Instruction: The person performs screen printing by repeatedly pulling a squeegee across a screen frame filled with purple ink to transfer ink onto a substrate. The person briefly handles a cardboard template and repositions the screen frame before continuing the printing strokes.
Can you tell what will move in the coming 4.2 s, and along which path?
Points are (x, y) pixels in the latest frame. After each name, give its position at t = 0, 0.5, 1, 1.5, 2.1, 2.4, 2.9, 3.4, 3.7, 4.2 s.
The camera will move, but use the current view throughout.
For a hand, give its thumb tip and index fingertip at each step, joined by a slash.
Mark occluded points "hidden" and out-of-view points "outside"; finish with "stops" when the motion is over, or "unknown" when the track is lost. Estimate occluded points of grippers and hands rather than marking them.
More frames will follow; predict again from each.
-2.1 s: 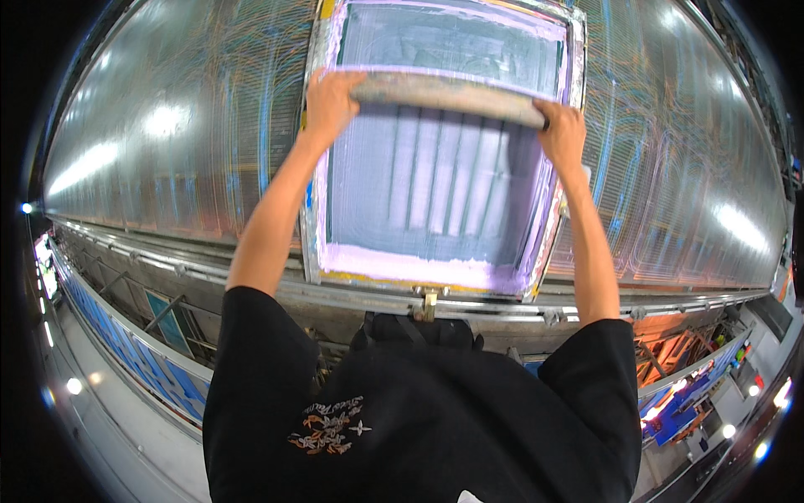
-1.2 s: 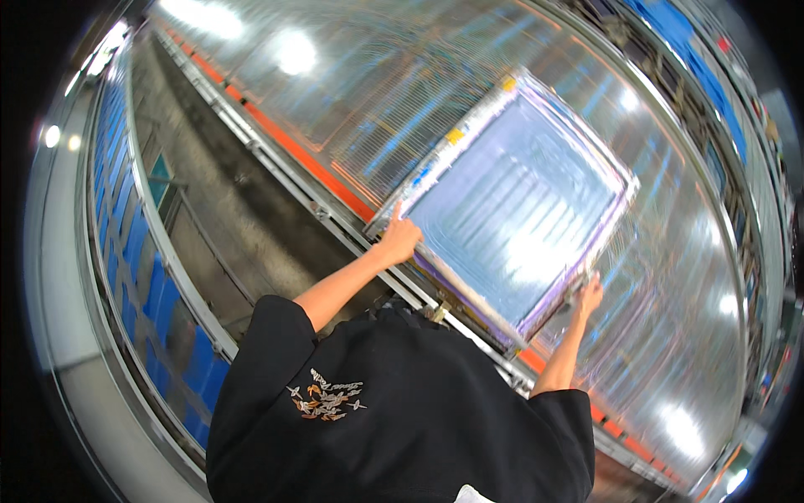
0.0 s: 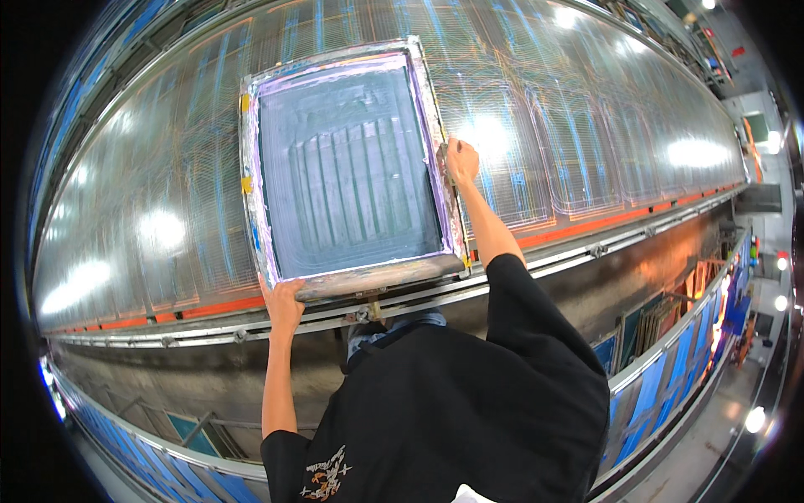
wooden squeegee: (374, 275) (357, 274) (361, 245) (323, 78) (340, 215) (354, 283) (369, 278) (378, 275) (366, 277) (359, 267)
left hand: (297, 297)/(302, 280) (285, 292)/(292, 276) (292, 274)/(292, 247) (270, 103)/(268, 98) (281, 242)/(284, 219) (293, 300)/(298, 280) (310, 287)/(314, 277) (313, 300)/(313, 281) (297, 299)/(301, 281) (293, 283)/(292, 273)
right hand: (455, 135)/(457, 148) (428, 274)/(418, 259) (426, 237)/(413, 219) (387, 72)/(385, 66) (420, 203)/(403, 189) (430, 277)/(419, 261) (467, 129)/(470, 143) (461, 120)/(461, 131) (457, 134)/(457, 146) (424, 194)/(437, 164)

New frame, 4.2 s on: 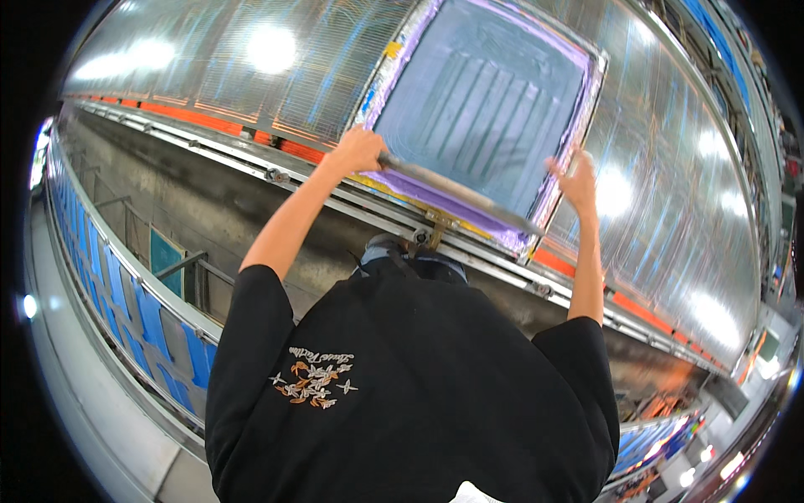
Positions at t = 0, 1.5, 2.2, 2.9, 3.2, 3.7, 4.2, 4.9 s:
screen printing frame with purple ink: (484, 113) (484, 113) (484, 113) (489, 85) (419, 60) (369, 41) (358, 45) (358, 45)
wooden squeegee: (455, 191) (524, 43) (439, 196) (442, 192) (363, 159) (311, 134) (282, 131) outside
left hand: (384, 163)/(389, 154) (457, 20)/(469, 10) (368, 167)/(382, 156) (357, 170)/(374, 156) (291, 134)/(307, 122) (262, 111)/(270, 107) (240, 115)/(247, 110) outside
right hand: (554, 173)/(575, 159) (579, 85)/(578, 71) (495, 233)/(502, 216) (607, 135)/(600, 152) (543, 95)/(542, 111) (475, 70)/(502, 73) (339, 166)/(343, 153) outside

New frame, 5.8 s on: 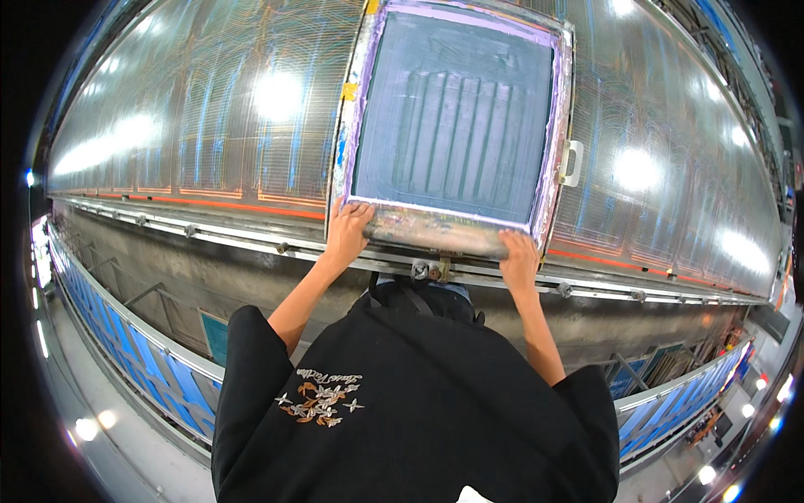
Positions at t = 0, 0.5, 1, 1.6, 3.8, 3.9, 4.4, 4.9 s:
screen printing frame with purple ink: (455, 119) (458, 116) (450, 98) (463, 86) (474, 110) (474, 110) (479, 102) (476, 99)
wooden squeegee: (436, 234) (448, 224) (453, 220) (448, 211) (435, 248) (433, 252) (448, 239) (440, 251)
left hand: (360, 226)/(372, 205) (364, 210)/(367, 209) (357, 216)/(367, 200) (349, 206)/(356, 198) (335, 235)/(356, 212) (338, 241)/(356, 218) (330, 228)/(346, 212) (328, 241)/(349, 218)
right hand: (508, 252)/(503, 232) (567, 138)/(572, 143) (592, 102)/(590, 117) (594, 112)/(586, 118) (511, 280)/(515, 252) (506, 288)/(512, 260) (603, 133)/(596, 149) (617, 131)/(606, 153)

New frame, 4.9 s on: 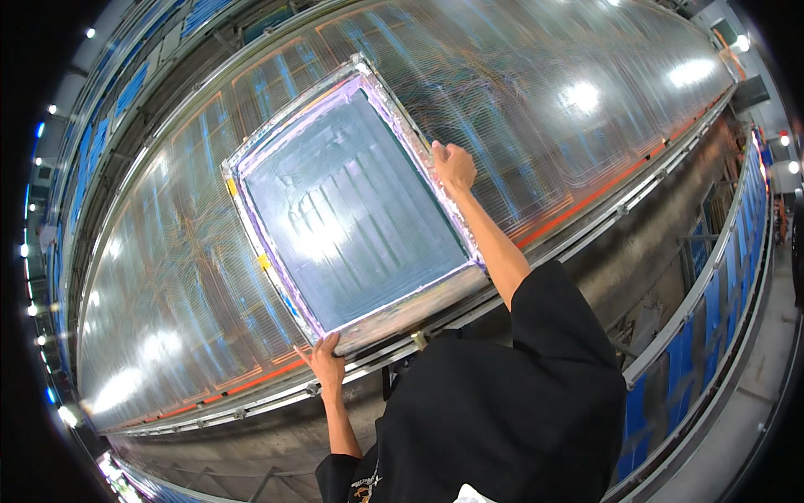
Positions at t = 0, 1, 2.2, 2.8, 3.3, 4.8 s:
wooden squeegee: (407, 313) (393, 304) (286, 139) (351, 259) (390, 310) (395, 314)
left hand: (336, 355)/(337, 334) (326, 347)/(324, 336) (243, 180)/(237, 174) (292, 302)/(292, 277) (324, 354)/(326, 340) (333, 353)/(333, 335)
right hand: (434, 144)/(445, 161) (412, 263)/(414, 223) (338, 121)/(336, 113) (408, 239)/(395, 221) (412, 270)/(421, 248) (436, 155)/(446, 167)

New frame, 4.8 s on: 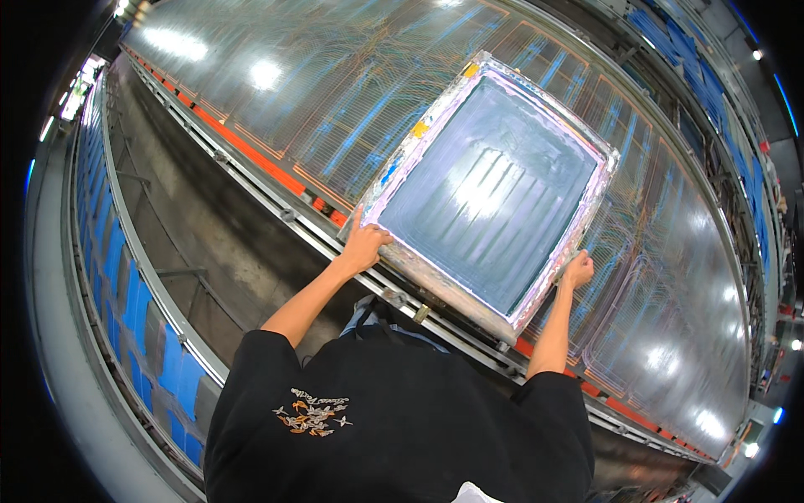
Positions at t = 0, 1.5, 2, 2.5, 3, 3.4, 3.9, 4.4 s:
screen printing frame with purple ink: (490, 195) (491, 194) (491, 194) (491, 194) (491, 194) (491, 194) (493, 195) (450, 150)
wooden squeegee: (442, 288) (437, 277) (479, 217) (546, 112) (473, 223) (434, 282) (440, 294) (387, 252)
left hand: (374, 250)/(391, 241) (373, 236)/(387, 235) (414, 187)/(439, 169) (492, 82)/(495, 74) (410, 189)/(430, 177) (372, 246)/(388, 238) (371, 251)/(387, 240) (313, 211)/(332, 198)
right hand: (586, 248)/(579, 261) (493, 326)/(495, 314) (525, 269)/(536, 244) (588, 149)/(593, 145) (528, 273)/(531, 254) (484, 320)/(496, 307) (586, 246)/(582, 256) (548, 207)/(544, 213)

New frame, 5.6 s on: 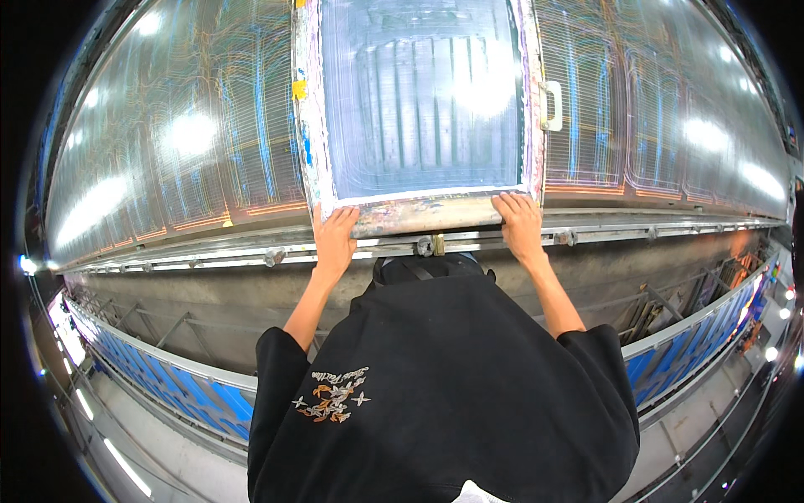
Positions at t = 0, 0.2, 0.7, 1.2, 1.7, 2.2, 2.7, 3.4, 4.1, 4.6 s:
screen printing frame with purple ink: (421, 86) (421, 86) (421, 86) (421, 86) (421, 86) (420, 77) (362, 88) (294, 113) stops
wooden squeegee: (425, 214) (424, 164) outside (421, 116) (435, 204) (438, 200) (376, 210) (281, 208) (263, 206) (258, 17)
left hand: (348, 233)/(357, 207) (346, 187)/(351, 155) outside (340, 135)/(348, 109) (350, 215)/(357, 203) (365, 217)/(369, 196) (305, 226)/(310, 203) (235, 219)/(239, 209) (224, 221)/(224, 198) (218, 49)/(215, 45)
right hand: (510, 213)/(498, 196) (511, 172)/(497, 148) outside (510, 121)/(498, 108) (508, 176)/(513, 156) (566, 70)/(567, 80) (505, 52)/(510, 64) (343, 119)/(368, 83) (330, 208)/(315, 196) outside

